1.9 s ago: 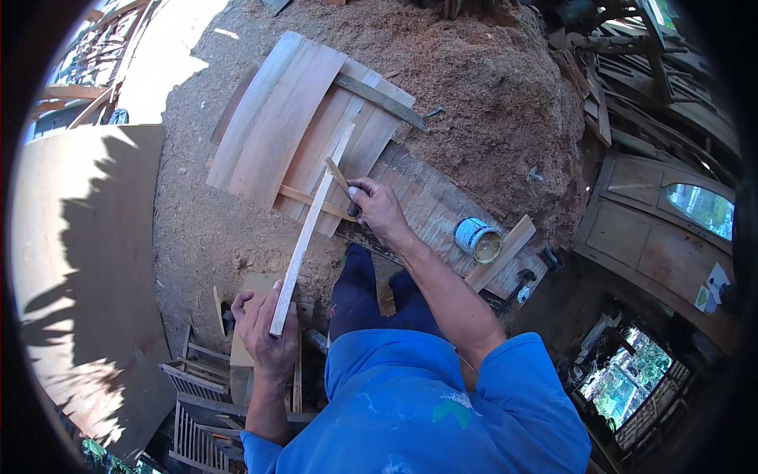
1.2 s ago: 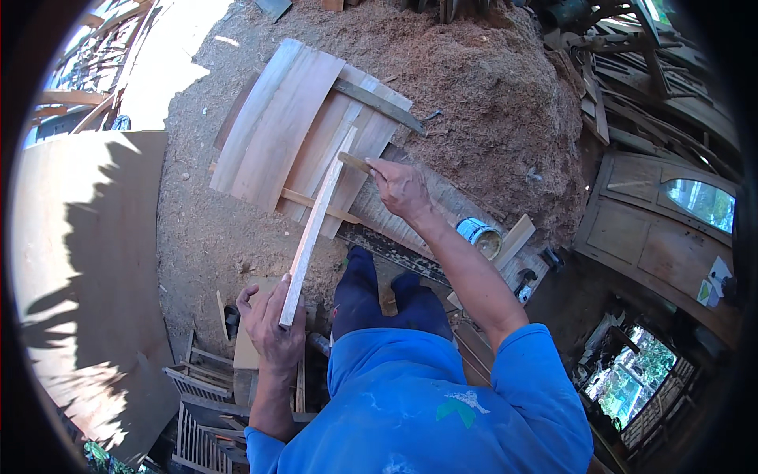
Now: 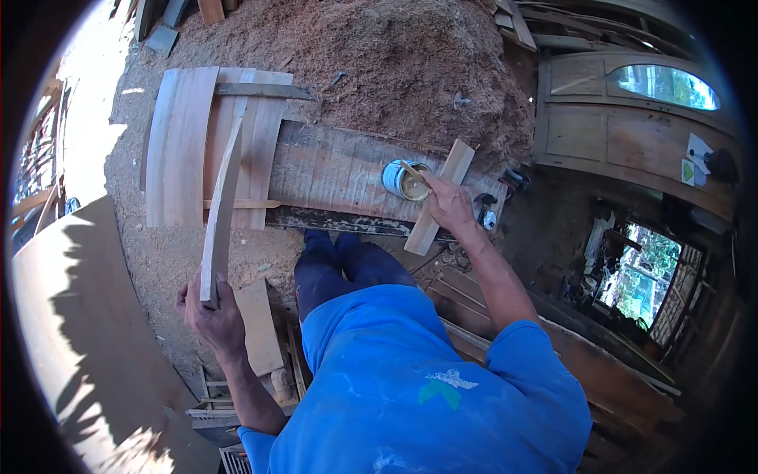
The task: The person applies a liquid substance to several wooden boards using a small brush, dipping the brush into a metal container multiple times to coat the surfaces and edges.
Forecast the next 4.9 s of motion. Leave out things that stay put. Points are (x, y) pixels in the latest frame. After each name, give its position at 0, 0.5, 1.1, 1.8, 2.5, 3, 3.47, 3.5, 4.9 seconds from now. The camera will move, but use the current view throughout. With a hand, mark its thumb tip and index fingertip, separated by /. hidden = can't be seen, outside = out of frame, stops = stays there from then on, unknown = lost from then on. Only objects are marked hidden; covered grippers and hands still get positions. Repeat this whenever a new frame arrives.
wide pinkish wooden board: (221, 204) (232, 205) (235, 206) (244, 206) (241, 196) (228, 200) (226, 201) (225, 199) (238, 203)
flat wooden applicator stick: (415, 174) (430, 198) (414, 190) (423, 196) (342, 164) (258, 172) (252, 159) (252, 153) (261, 216)
left hand: (217, 281)/(205, 270) (217, 280)/(207, 272) (219, 277)/(210, 271) (234, 270)/(222, 261) (248, 262)/(235, 249) (243, 266)/(225, 249) (235, 270)/(220, 254) (235, 270)/(220, 255) (262, 257)/(239, 246)
right hand: (426, 192)/(417, 174) (442, 208)/(438, 201) (427, 206)/(422, 197) (427, 210)/(427, 199) (359, 177)/(351, 164) (277, 177)/(266, 166) (273, 163)/(263, 157) (272, 158)/(263, 152) (289, 218)/(275, 206)

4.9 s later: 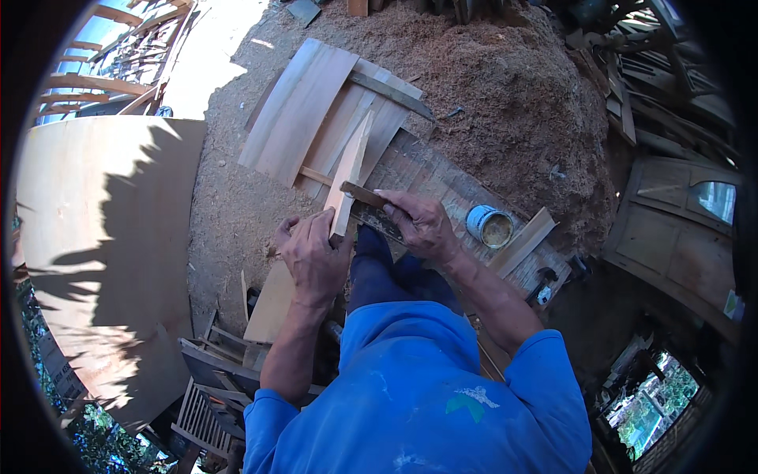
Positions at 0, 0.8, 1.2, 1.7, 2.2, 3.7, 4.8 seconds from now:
wide pinkish wooden board: (348, 175) (352, 176) (350, 180) (344, 154) (351, 129) stops
flat wooden applicator stick: (365, 196) (367, 234) (423, 170) (407, 66) (396, 68) (395, 61) (552, 267)
left hand: (348, 232)/(332, 212) (358, 227)/(343, 208) (346, 239)/(335, 215) (327, 238)/(338, 219) (331, 209)/(344, 190) (320, 169)/(294, 140) (420, 280)/(417, 263)
right hand: (389, 209)/(380, 193) (402, 247)/(389, 223) (424, 199)/(424, 171) (405, 79)/(417, 79) (393, 76)/(402, 71) (386, 76)/(395, 72) (537, 268)/(548, 266)

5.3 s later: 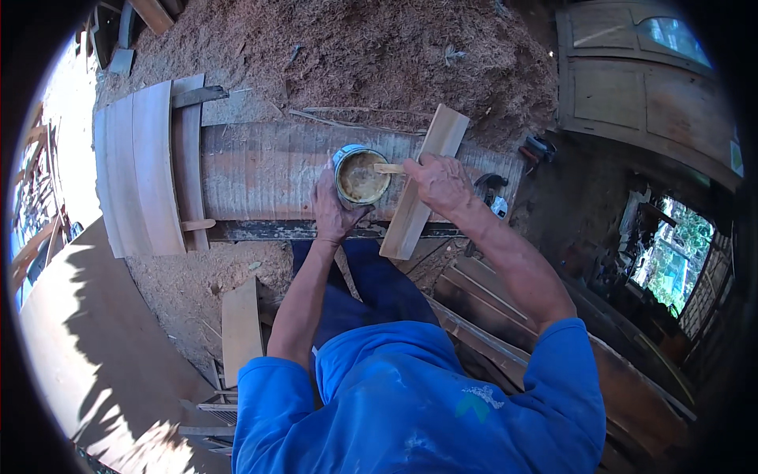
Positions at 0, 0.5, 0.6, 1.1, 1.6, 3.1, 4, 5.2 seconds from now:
narrow tan wooden board: (420, 190) (420, 190) (420, 190) (420, 190) (420, 190) (420, 190) (436, 216) (190, 268)
flat wooden applicator stick: (393, 168) (370, 165) (364, 169) (400, 161) (411, 177) (410, 186) (490, 118) (282, 121)
open blue and white metal can: (360, 174) (362, 174) (362, 174) (368, 173) (376, 170) (363, 181) stops
left hand: (368, 204)/(330, 164) (368, 200)/(336, 159) (368, 200)/(336, 159) (371, 200)/(345, 158) (374, 197)/(366, 150) (370, 204)/(337, 173) (415, 276)/(410, 269) (231, 354)/(212, 325)
right hand: (418, 177)/(415, 173) (401, 166)/(391, 161) (397, 164)/(386, 161) (430, 164)/(415, 161) (442, 177)/(425, 171) (417, 205)/(416, 192) (497, 152)/(497, 128) (287, 128)/(285, 124)

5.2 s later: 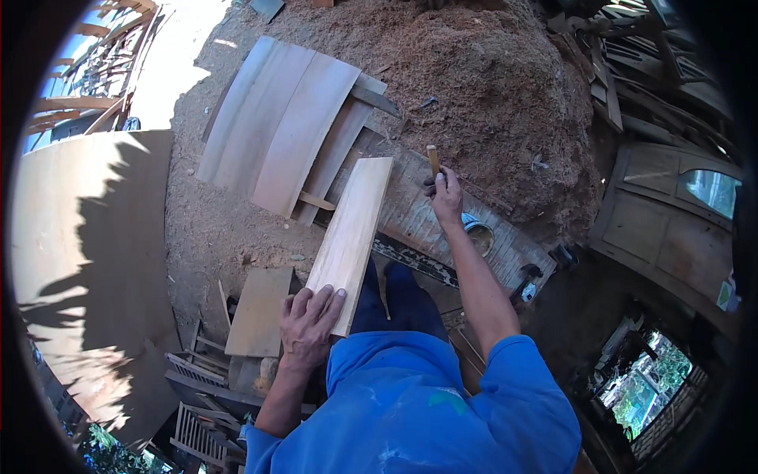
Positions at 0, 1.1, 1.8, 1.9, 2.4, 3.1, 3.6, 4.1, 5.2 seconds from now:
narrow tan wooden board: (353, 237) (285, 208) (295, 200) (288, 203) (341, 236) (343, 242) (315, 230) (271, 205) (335, 254)
flat wooden applicator stick: (435, 164) (378, 140) (381, 136) (386, 135) (448, 158) (442, 169) (433, 164) (458, 165) (460, 184)
left hand: (335, 324)/(340, 292) (246, 275)/(245, 268) (263, 282)/(257, 268) (255, 281)/(251, 271) (333, 329)/(343, 306) (333, 332)/(346, 309) (321, 316)/(308, 283) (314, 224)/(293, 206) (254, 321)/(258, 305)
right hand: (438, 172)/(434, 166) (389, 151)/(387, 141) (393, 145)/(390, 135) (393, 145)/(390, 138) (449, 167)/(444, 161) (443, 177)/(438, 173) (436, 175)/(431, 171) (457, 176)/(453, 173) (448, 190)/(426, 187)

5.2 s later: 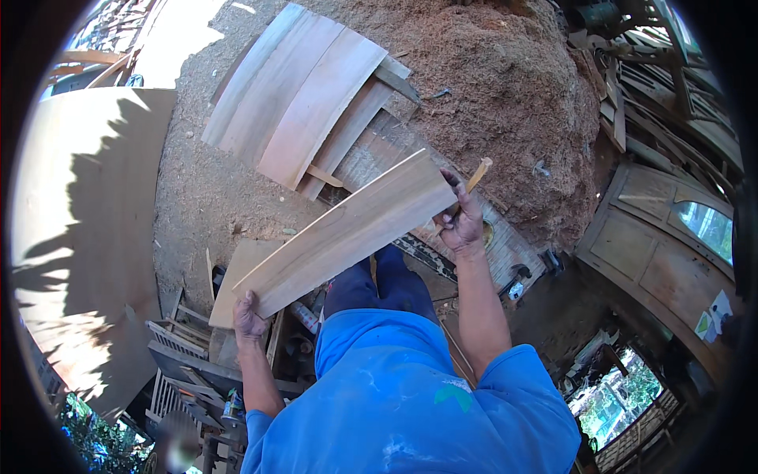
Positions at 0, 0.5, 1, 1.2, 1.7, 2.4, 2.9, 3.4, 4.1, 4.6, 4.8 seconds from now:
narrow tan wooden board: (349, 232) (362, 182) (363, 150) (359, 172) (355, 177) (419, 239) (419, 259) (431, 238) (417, 311) (352, 286) (349, 294)
flat wooden applicator stick: (475, 179) (474, 159) (477, 164) (414, 176) hidden hidden hidden (520, 233) (470, 293) (466, 205) (472, 179)
left hand: (247, 294)/(251, 277) (289, 254)/(299, 242) (314, 211)/(321, 201) (303, 225)/(313, 209) (268, 261)/(309, 228) (316, 371)/(331, 290) (339, 348)/(341, 312) (320, 320)/(320, 297) (294, 408)/(361, 341) (295, 360)/(283, 342) (291, 382)/(278, 368)
right hand: (463, 183)/(441, 176) (471, 147)/(461, 138) (447, 171)/(452, 154) (398, 188)/(398, 161) (416, 166)/(425, 147) (469, 179)/(466, 187) (476, 216)/(479, 224) (488, 226)/(491, 232) (441, 278)/(448, 283) (476, 227)/(470, 207) (482, 201)/(481, 177)

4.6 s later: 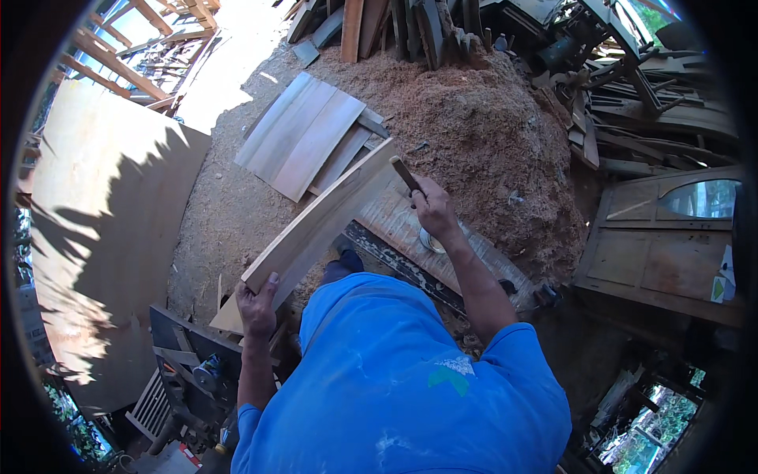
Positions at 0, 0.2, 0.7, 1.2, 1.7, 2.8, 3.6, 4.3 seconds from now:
narrow tan wooden board: (322, 222) (319, 223) (324, 215) (332, 215) (349, 219) (359, 199) (362, 199) (368, 201)
flat wooden applicator stick: (406, 177) (408, 159) (421, 139) (421, 139) (404, 185) (413, 174) (403, 184) (388, 199)
left hand: (271, 276)/(266, 265) (263, 292)/(256, 282) (271, 297)/(258, 274) (286, 299)/(275, 269) (311, 278)/(307, 257) (321, 243)/(322, 223) (327, 240)/(330, 219) (336, 245)/(339, 221)
right hand: (416, 192)/(411, 180) (418, 173)/(415, 159) (430, 150)/(427, 135) (430, 157)/(426, 141) (416, 194)/(411, 183) (420, 180)/(418, 173) (412, 189)/(407, 182) (402, 206)/(397, 194)

